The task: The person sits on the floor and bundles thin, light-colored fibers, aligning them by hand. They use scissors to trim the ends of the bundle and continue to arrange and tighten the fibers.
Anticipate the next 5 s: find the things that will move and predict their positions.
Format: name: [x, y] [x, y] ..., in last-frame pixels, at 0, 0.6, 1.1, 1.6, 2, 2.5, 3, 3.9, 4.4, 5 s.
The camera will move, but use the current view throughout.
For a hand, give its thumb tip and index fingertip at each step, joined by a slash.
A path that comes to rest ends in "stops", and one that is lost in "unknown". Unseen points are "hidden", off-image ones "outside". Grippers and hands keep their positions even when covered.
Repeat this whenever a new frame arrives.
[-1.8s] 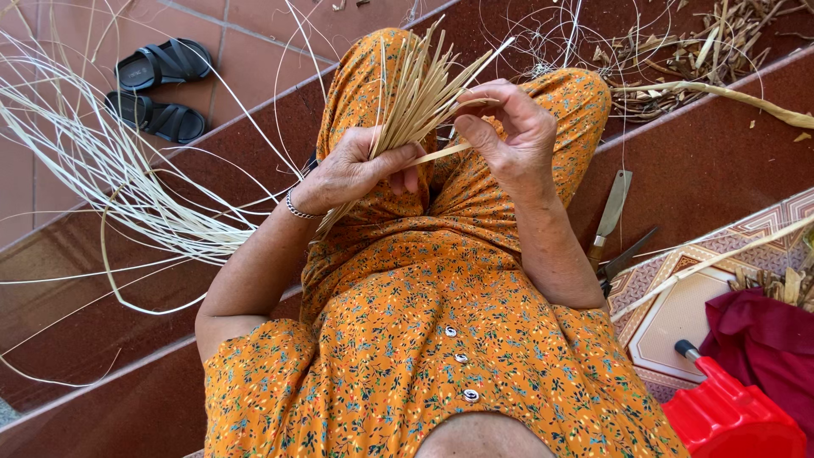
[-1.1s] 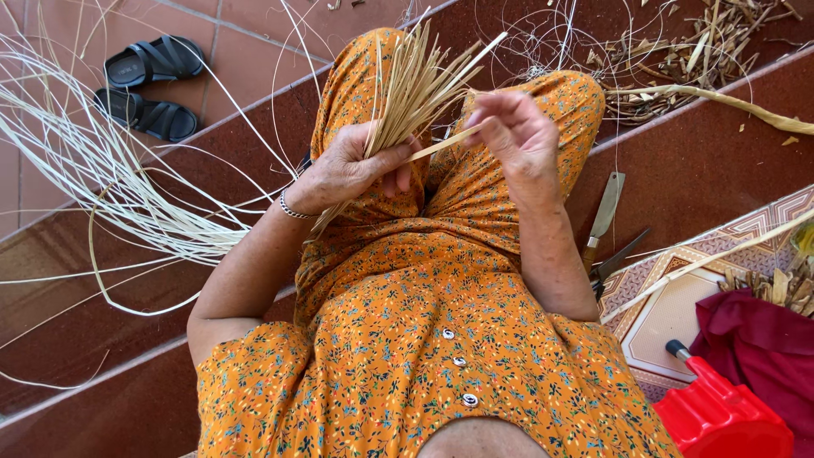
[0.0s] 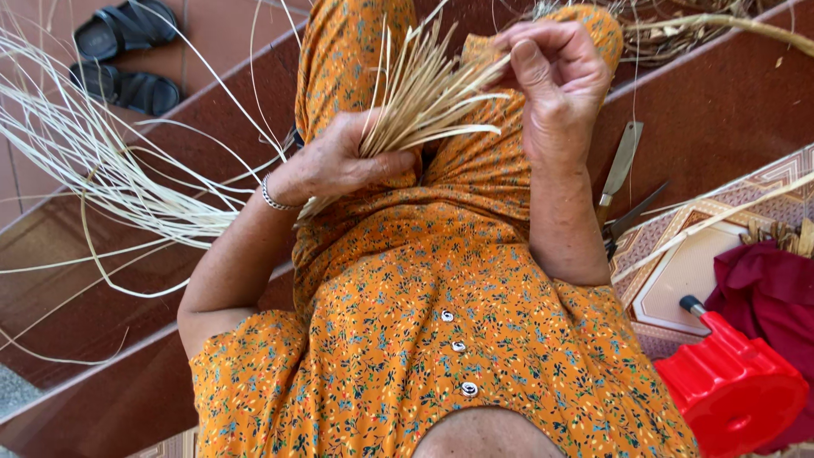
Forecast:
bundle of pale fiber strips: [312, 206] [319, 204] [321, 204] [320, 207] [314, 193] [305, 191] [315, 204] [303, 196] [305, 201] [293, 185]
left hand: [408, 162]/[418, 135] [411, 146]/[413, 133] [407, 131]/[412, 132] [412, 142]/[414, 124] [417, 150]/[418, 129] [409, 132]/[408, 123] [401, 137]/[411, 120] [409, 170]/[410, 113] [402, 171]/[389, 148] [429, 121]/[421, 113]
right hand: [526, 50]/[527, 47] [446, 100]/[440, 100] [461, 109]/[463, 108] [459, 100]/[475, 87] [470, 95]/[471, 92] [472, 99]/[470, 94] [475, 111]/[467, 101] [460, 103]/[463, 85] [419, 126]/[415, 122] [425, 142]/[407, 65]

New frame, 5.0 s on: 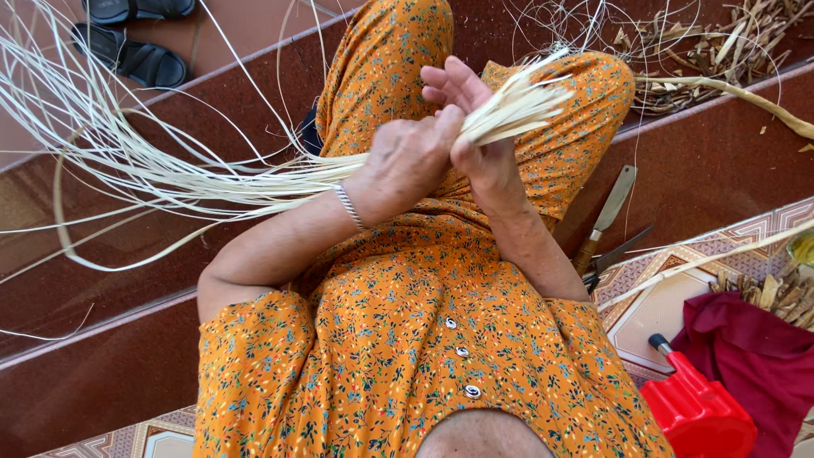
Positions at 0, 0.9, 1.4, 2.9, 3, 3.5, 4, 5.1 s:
bundle of pale fiber strips: [318, 174] [307, 168] [305, 170] [291, 171] [292, 172] [272, 178] [271, 181] [313, 192]
left hand: [455, 135]/[451, 125] [463, 141]/[463, 120] [446, 118]/[444, 114] [425, 131]/[417, 123] [413, 129]/[410, 123] [371, 118]/[379, 110] [404, 116]/[401, 107] [487, 87]/[473, 73]
right hand: [464, 152]/[454, 78] [534, 99]/[493, 119] [521, 98]/[487, 97] [518, 92]/[487, 102] [516, 93]/[485, 102] [521, 90]/[488, 106] [522, 91]/[489, 105] [476, 108]/[469, 78]

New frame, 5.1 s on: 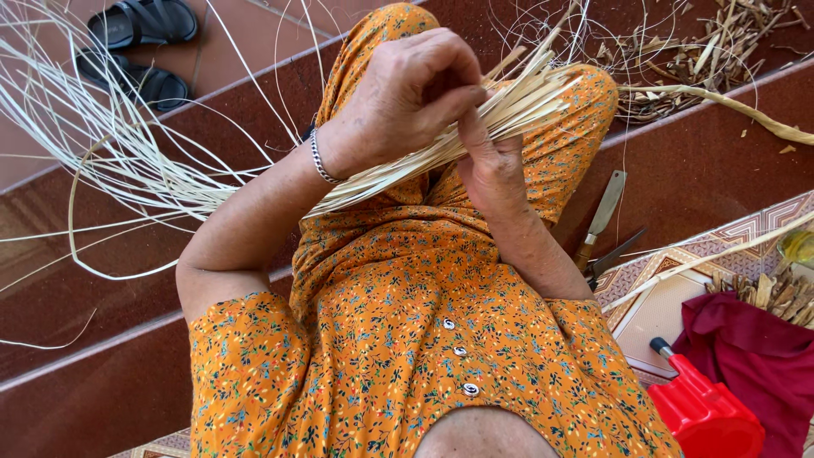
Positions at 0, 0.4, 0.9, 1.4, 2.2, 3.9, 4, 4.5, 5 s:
bundle of pale fiber strips: [312, 197] [326, 189] [298, 182] [290, 184] [274, 182] [298, 100] [315, 180] [314, 159] [370, 152]
left hand: [481, 94]/[468, 80] [456, 132]/[456, 60] [445, 122]/[451, 103] [433, 141]/[424, 133] [417, 179]/[403, 99] [226, 128]/[230, 108] [297, 204]/[302, 187] [305, 169]/[317, 146] [347, 241]/[365, 110]
right hand: [470, 114]/[462, 86] [474, 113]/[457, 113] [466, 122]/[461, 64] [467, 117]/[449, 94] [499, 97]/[471, 108] unknown

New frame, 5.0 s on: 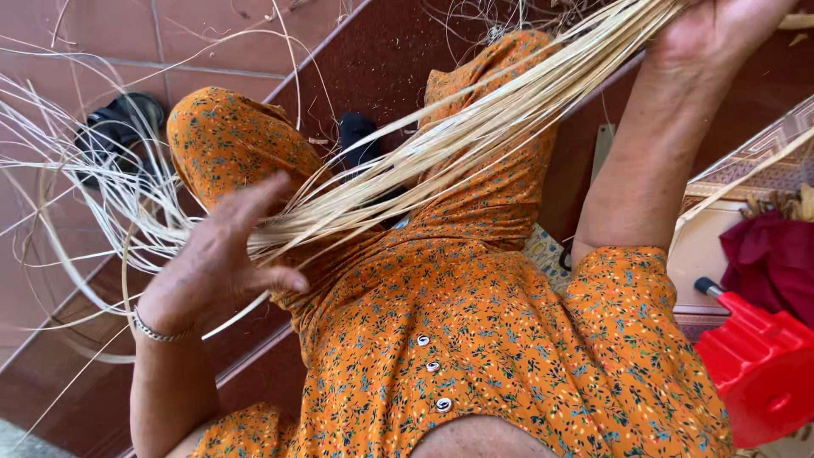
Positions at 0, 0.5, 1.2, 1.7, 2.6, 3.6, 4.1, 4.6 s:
bundle of pale fiber strips: [317, 195] [364, 168] [307, 150] [313, 193] [249, 176] [242, 122] [250, 110] [231, 84]
left hand: [316, 285]/[286, 165] [400, 178]/[387, 158] [330, 161]/[327, 151] [335, 201]/[330, 189] [292, 195]/[289, 176] [278, 124]/[276, 120] [285, 116]/[280, 103] [268, 86]/[267, 82]

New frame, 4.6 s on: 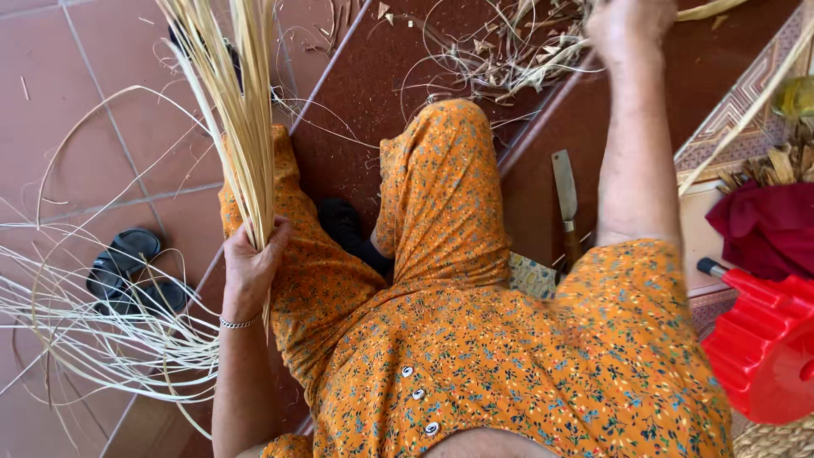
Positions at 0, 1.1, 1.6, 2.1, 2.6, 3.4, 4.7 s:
bundle of pale fiber strips: [259, 235] [260, 194] [242, 208] [227, 237] [262, 213] [291, 204] [298, 205]
black-handled scissors: [648, 281] [648, 281] [648, 281] [648, 281] [631, 202] [612, 208] [357, 237]
single thin fiber strip: hidden hidden [357, 278] [371, 300] [344, 308] [350, 289] hidden
left hand: [288, 228]/[287, 223] [288, 181]/[278, 193] [278, 199]/[269, 182] [260, 221]/[259, 212] [291, 199]/[296, 199] [321, 188]/[324, 192] [336, 184]/[335, 188]

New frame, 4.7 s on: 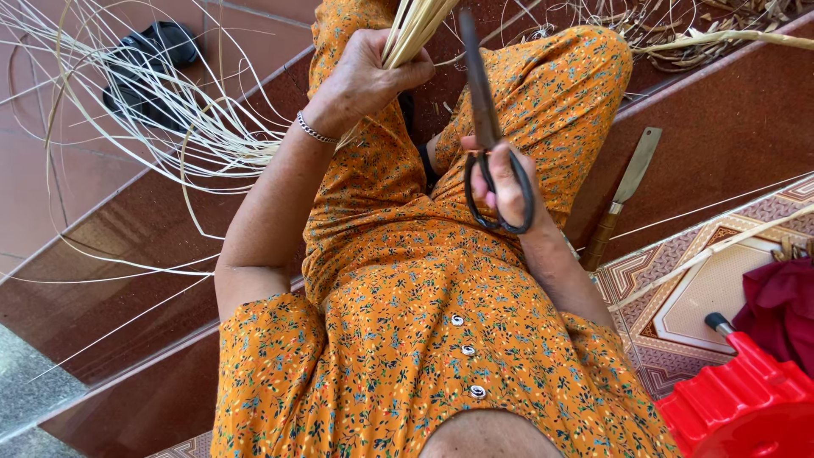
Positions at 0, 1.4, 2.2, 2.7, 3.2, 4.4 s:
bundle of pale fiber strips: [382, 66] [340, 8] [385, 153] [412, 134] [394, 116] [344, 164]
black-handled scissors: [487, 137] [674, 232] stops
single thin fiber strip: hidden [414, 92] [495, 8] [455, 17] [429, 39] [447, 87]
left hand: [436, 67]/[431, 71] outside [397, 172]/[406, 128] [460, 137]/[455, 56] [438, 101]/[429, 88] [468, 113]/[462, 104]
right hand: [504, 153]/[471, 144] [396, 150]/[378, 143] [494, 68]/[463, 41] [466, 71]/[453, 62] [492, 55]/[484, 64] [464, 92]/[466, 74]

